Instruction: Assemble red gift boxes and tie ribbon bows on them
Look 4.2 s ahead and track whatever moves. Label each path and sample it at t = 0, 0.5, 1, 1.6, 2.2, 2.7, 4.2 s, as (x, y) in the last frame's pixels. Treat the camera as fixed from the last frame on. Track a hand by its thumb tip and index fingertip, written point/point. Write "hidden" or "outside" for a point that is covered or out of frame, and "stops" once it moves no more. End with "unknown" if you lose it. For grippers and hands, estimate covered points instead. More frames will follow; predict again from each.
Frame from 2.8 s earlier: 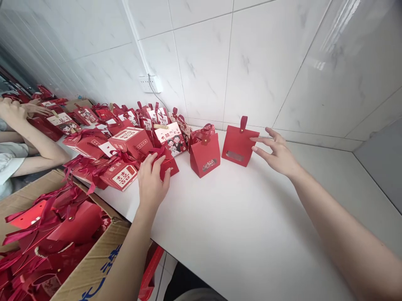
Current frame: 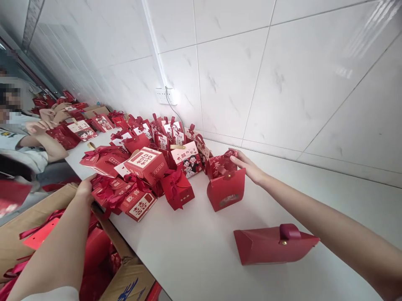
red gift box with window and strap handle: (275, 245) (275, 245) (275, 245) (275, 245) outside (292, 255) (242, 188)
red tapered box with bow and gold emblem: (178, 189) (189, 192) (228, 191) (302, 207) (337, 216) stops
red gift box with strap handle: (227, 190) (227, 190) (274, 185) (327, 175) outside stops
red cube box with white label: (146, 166) (167, 163) (211, 151) (255, 151) (291, 144) stops
red cube box with bow and gold characters: hidden (161, 213) (206, 211) (247, 227) (266, 215) (320, 208) (327, 202)
red cube box with ribbon bow: hidden (143, 185) (194, 179) (249, 188) (273, 184) (273, 184) hidden
red floral gift box: (220, 165) (224, 162) (240, 161) hidden hidden hidden (327, 170)
red tapered box with bow and gold emblem: hidden hidden (177, 170) (222, 177) (276, 179) stops
red and white cartoon couple box: (187, 159) (196, 161) (240, 139) (279, 142) stops
red ribboned box with white label: (106, 160) (128, 164) (175, 151) (192, 162) stops
right hand: (231, 155)/(228, 150) (268, 154)/(253, 154) (313, 174)/(295, 167) outside/(367, 190) outside (325, 269)/(312, 241) (324, 208)/(363, 187)

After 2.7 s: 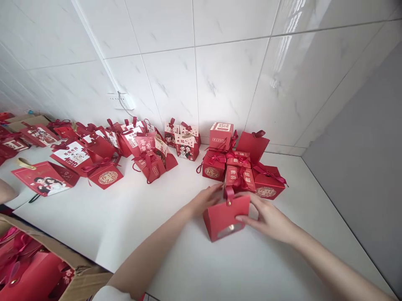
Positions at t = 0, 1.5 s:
red gift box with window and strap handle: (227, 217) (197, 179)
left hand: (222, 195)/(222, 182) (187, 178)/(184, 166)
right hand: (239, 217)/(234, 202) (240, 178)/(253, 159)

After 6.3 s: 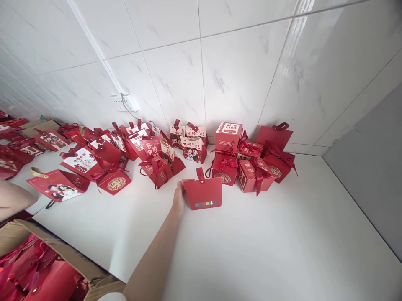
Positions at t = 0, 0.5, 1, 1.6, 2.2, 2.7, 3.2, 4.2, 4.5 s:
red gift box with window and strap handle: (203, 193) (204, 193) (205, 197) (205, 198) (197, 185) (197, 179) (191, 177) (257, 191) (250, 195)
left hand: (179, 180)/(194, 183) (175, 181)/(187, 177) (187, 188)/(188, 181) (186, 185)/(185, 183) (190, 187)/(189, 176) (184, 182)/(188, 179) unknown

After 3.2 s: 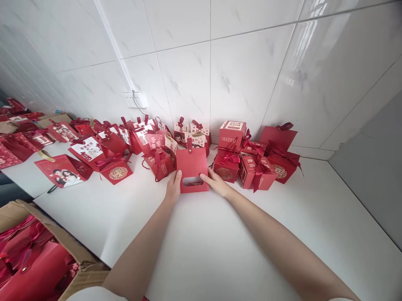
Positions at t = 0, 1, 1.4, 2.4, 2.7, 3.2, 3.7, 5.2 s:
red gift box with window and strap handle: (192, 170) (258, 185) (251, 188) (249, 188) (258, 194) (255, 189) (253, 191) (250, 186)

